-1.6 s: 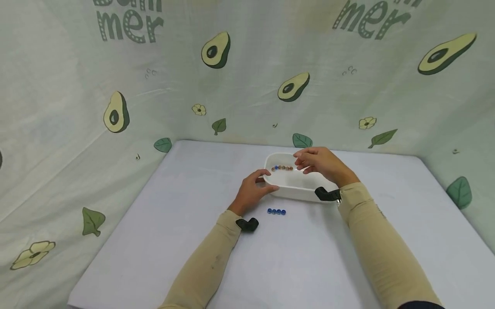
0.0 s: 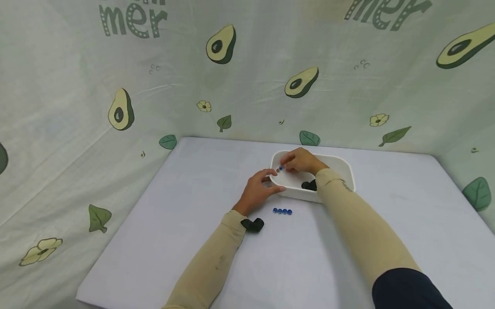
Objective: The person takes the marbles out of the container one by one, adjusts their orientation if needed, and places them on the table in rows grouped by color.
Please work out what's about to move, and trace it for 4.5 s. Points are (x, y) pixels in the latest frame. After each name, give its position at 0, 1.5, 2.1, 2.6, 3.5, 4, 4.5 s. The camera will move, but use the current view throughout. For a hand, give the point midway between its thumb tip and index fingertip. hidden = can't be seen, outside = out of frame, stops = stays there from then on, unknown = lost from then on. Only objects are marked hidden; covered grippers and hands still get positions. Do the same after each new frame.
blue glass marble: (281, 168) (280, 168) (280, 168) (286, 161) (296, 152) (303, 152) (309, 160)
right hand: (286, 166) (282, 171) (283, 172) (288, 162) (297, 149) (306, 148) (312, 158)

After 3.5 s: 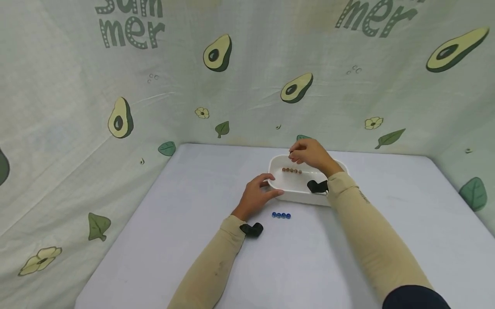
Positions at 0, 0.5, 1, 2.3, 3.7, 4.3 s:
blue glass marble: (291, 155) (298, 155) (302, 162) (308, 199) (298, 211) (294, 215)
right hand: (293, 153) (302, 151) (307, 162) (308, 201) (301, 216) (296, 219)

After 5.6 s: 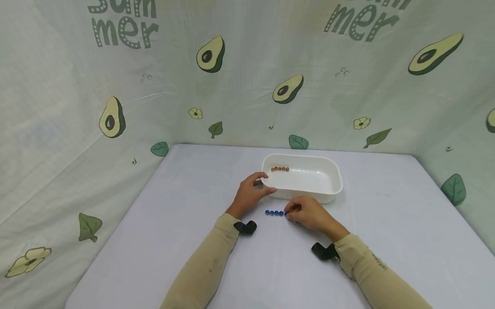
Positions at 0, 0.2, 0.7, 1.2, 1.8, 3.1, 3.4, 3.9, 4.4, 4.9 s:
right hand: (289, 217) (290, 217) (289, 217) (288, 216) (293, 211) (308, 181) (311, 170) (307, 156) (303, 157) (297, 161)

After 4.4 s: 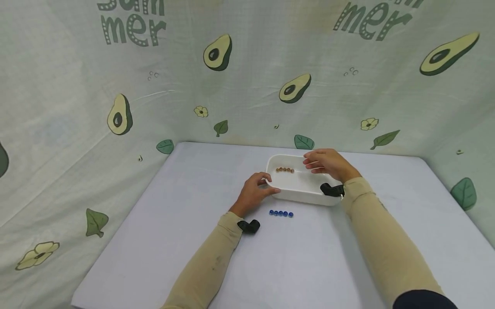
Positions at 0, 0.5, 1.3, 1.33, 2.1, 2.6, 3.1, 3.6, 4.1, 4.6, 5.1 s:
amber glass marble: (292, 171) (292, 171) (292, 172) (292, 172) (290, 173) (290, 175) (292, 169) (298, 166) (298, 159) (302, 156) (301, 165)
right hand: (309, 157) (303, 161) (297, 173) (297, 173) (294, 174) (293, 177) (296, 171) (300, 163) (301, 158) (306, 155) (306, 165)

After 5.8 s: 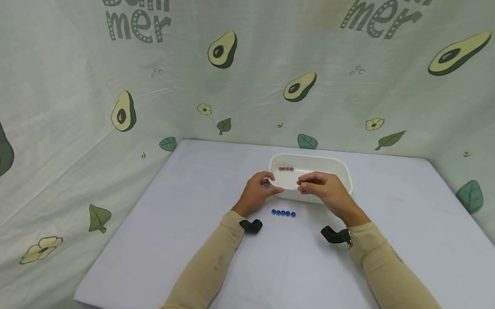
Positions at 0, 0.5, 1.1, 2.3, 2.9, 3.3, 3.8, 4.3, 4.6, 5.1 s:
amber glass marble: (299, 183) (296, 191) (287, 203) (273, 219) (271, 221) (271, 221) (273, 221) stops
right hand: (303, 184) (299, 193) (289, 201) (275, 224) (273, 226) (273, 226) (274, 225) stops

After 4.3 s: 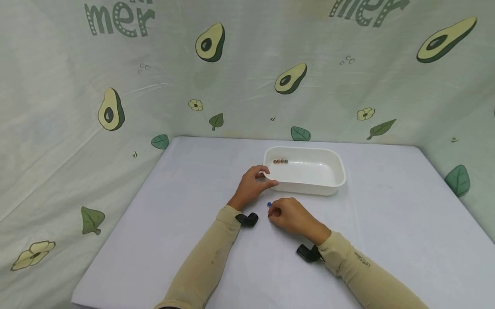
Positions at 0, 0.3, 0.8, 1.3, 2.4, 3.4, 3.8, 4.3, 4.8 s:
right hand: (272, 219) (270, 217) (272, 217) (271, 216) (271, 215) (283, 192) (298, 165) (294, 147) (291, 156)

